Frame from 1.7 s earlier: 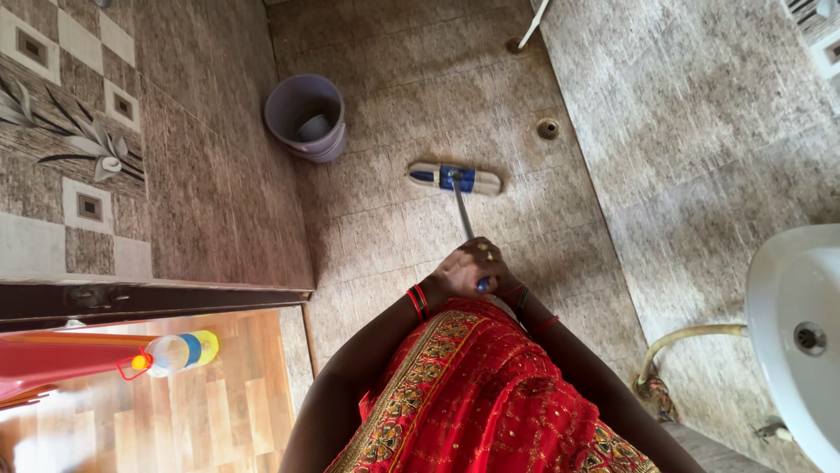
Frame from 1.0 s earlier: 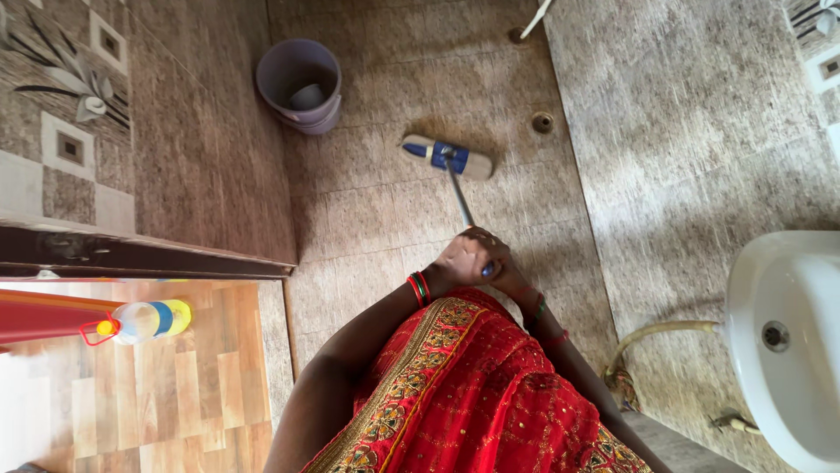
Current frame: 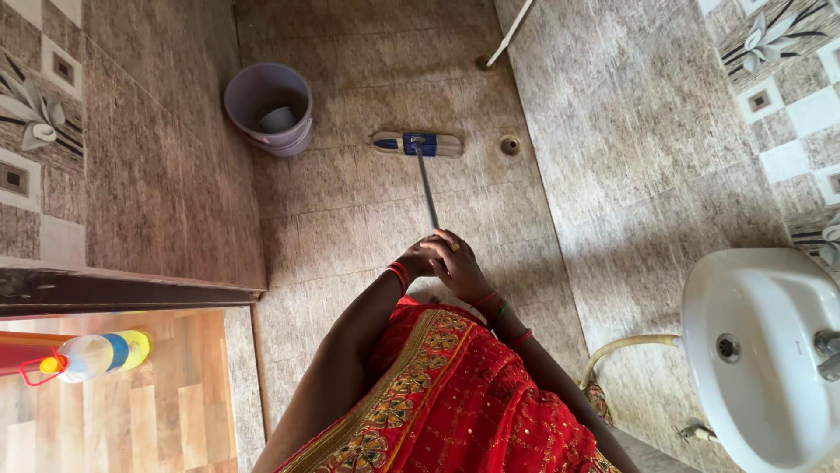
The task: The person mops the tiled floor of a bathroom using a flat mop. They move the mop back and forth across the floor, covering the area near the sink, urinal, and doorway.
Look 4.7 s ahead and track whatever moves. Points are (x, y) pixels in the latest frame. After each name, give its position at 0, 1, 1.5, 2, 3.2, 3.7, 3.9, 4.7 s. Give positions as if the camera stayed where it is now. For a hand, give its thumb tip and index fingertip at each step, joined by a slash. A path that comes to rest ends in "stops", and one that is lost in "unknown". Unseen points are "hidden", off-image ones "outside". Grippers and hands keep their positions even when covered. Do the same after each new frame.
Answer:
blue and beige flat mop: (420, 152) (379, 183) (380, 143) (376, 174) (389, 171) (406, 140) (406, 130) (415, 93)
left hand: (448, 266)/(445, 260) (452, 263)/(449, 257) (429, 246)/(426, 243) (424, 256)/(420, 246) (413, 264)/(412, 255) (425, 227)/(423, 221) (430, 221)/(428, 218) (438, 190)/(441, 187)
right hand: (432, 259)/(426, 242) (435, 243)/(422, 238) (416, 237)/(406, 233) (403, 246)/(391, 243) (393, 260)/(378, 246) (412, 211)/(401, 199) (418, 204)/(406, 190) (433, 147)/(418, 145)

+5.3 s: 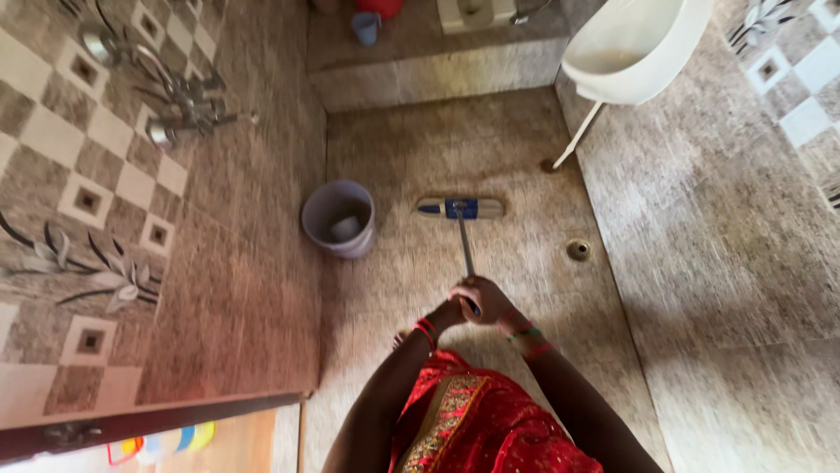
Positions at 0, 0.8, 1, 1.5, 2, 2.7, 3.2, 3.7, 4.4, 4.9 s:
blue and beige flat mop: (461, 217) (468, 261) (475, 260) (493, 220) (493, 210) (493, 259) (498, 242) (491, 242) (485, 265) (488, 221)
left hand: (472, 316)/(474, 313) (480, 339)/(486, 332) (482, 349)/(488, 340) (464, 357)/(476, 345) (480, 352)/(485, 341) (505, 358)/(514, 346) (504, 351)/(509, 342) (510, 328)/(513, 329) (509, 329)/(508, 330) (509, 312)/(507, 311)
right hand: (462, 302)/(452, 295) (463, 327)/(455, 322) (468, 336)/(460, 336) (443, 341)/(435, 328) (462, 341)/(452, 323) (493, 344)/(480, 334) (486, 348)/(473, 346) (491, 338)/(482, 338) (486, 331)/(473, 331) (488, 310)/(485, 311)

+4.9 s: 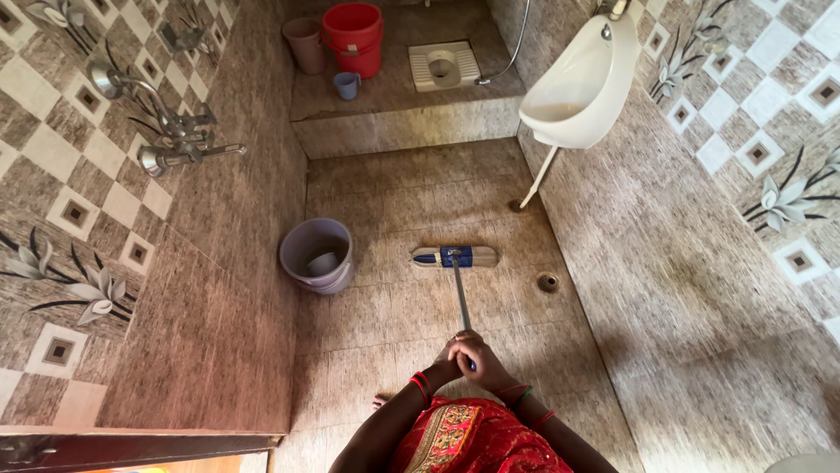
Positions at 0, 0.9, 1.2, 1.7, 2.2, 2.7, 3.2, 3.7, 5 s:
blue and beige flat mop: (455, 264) (461, 289) (460, 259) (449, 299) (444, 299) (434, 263) (435, 306) (424, 271) (429, 264)
left hand: (483, 357)/(481, 356) (477, 371)/(484, 361) (472, 360)/(475, 354) (478, 382)/(477, 376) (480, 385)/(480, 380) (470, 360)/(473, 359) (484, 402)/(482, 391) (470, 362)/(473, 353) (465, 363)/(470, 343)
right hand: (459, 356)/(456, 357) (453, 387)/(464, 386) (443, 375)/(453, 374) (451, 380)/(462, 386) (457, 387)/(468, 390) (447, 383)/(460, 387) (463, 401)/(475, 406) (452, 379)/(465, 380) (452, 358)/(454, 356)

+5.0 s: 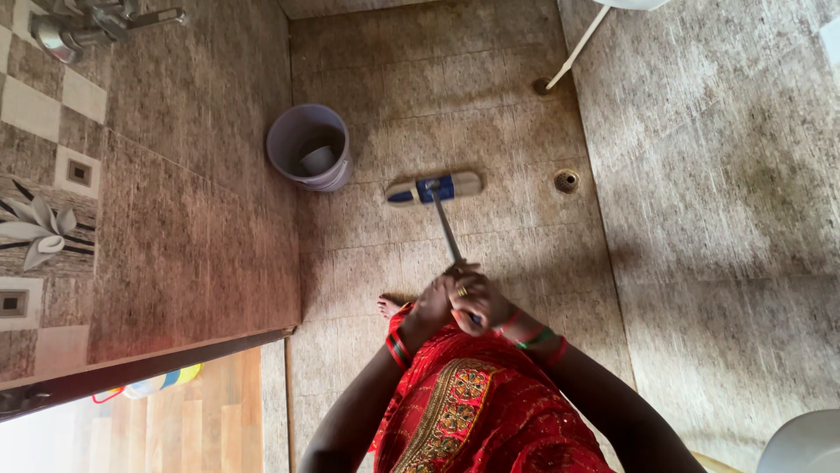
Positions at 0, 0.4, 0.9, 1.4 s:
blue and beige flat mop: (436, 197) (432, 167) (475, 232) (486, 196)
left hand: (468, 302)/(475, 282) (455, 278)/(457, 258) (464, 326)/(469, 300) (480, 303)/(481, 273)
right hand: (456, 311)/(459, 310) (440, 293)/(450, 295) (458, 351)/(466, 353) (461, 329)/(470, 330)

